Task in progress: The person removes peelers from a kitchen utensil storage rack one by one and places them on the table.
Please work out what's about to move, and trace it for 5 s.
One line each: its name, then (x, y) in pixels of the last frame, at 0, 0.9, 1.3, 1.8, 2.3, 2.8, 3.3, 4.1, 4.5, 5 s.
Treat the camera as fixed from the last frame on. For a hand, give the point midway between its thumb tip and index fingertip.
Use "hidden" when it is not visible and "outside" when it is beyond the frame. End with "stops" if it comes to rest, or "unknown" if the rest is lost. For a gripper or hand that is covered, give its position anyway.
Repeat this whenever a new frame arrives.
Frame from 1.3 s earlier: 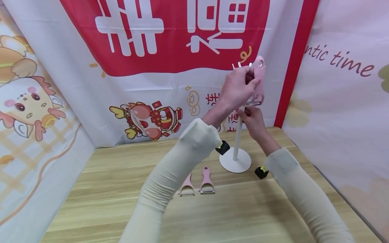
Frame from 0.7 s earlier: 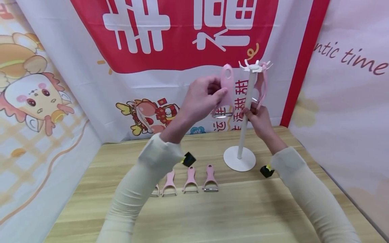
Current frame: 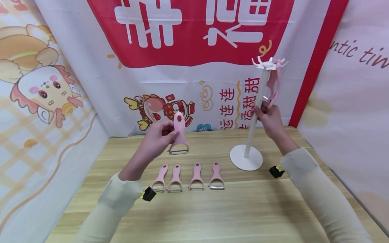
pink peeler: (179, 133) (135, 156) (137, 161) (139, 168) (142, 172) (143, 174) (147, 179) stops
left hand: (177, 130) (152, 157) (145, 162) (142, 168) (141, 170) (141, 170) (140, 164) (162, 152) (199, 133) (258, 96)

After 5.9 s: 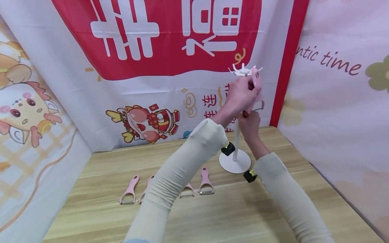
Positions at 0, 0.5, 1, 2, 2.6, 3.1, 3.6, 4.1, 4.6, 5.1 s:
pink peeler: (257, 90) (261, 86) (243, 91) (193, 117) (168, 129) (153, 144) (138, 157) (125, 168) (114, 176) (113, 184)
left hand: (257, 88) (260, 81) (241, 89) (191, 116) (168, 128) (152, 143) (137, 156) (123, 168) (111, 176) (111, 181)

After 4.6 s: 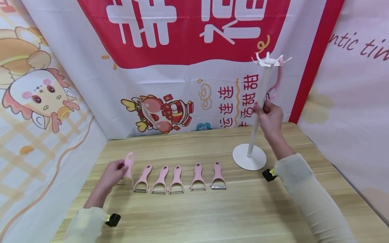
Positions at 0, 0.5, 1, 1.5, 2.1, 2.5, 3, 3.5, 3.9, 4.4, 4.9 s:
pink peeler: (128, 169) (127, 176) (126, 183) stops
left hand: (125, 166) (125, 170) (124, 168) (128, 159) (154, 154) (159, 153) (168, 152) (180, 149) (203, 138) (235, 114) (264, 88)

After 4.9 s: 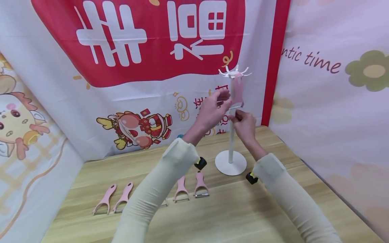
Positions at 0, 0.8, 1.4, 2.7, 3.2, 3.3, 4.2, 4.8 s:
pink peeler: (237, 91) (243, 87) (201, 111) (119, 172) (102, 184) (98, 187) (85, 198) (86, 200)
left hand: (228, 96) (240, 82) (200, 106) (118, 168) (101, 180) (97, 182) (84, 191) (86, 190)

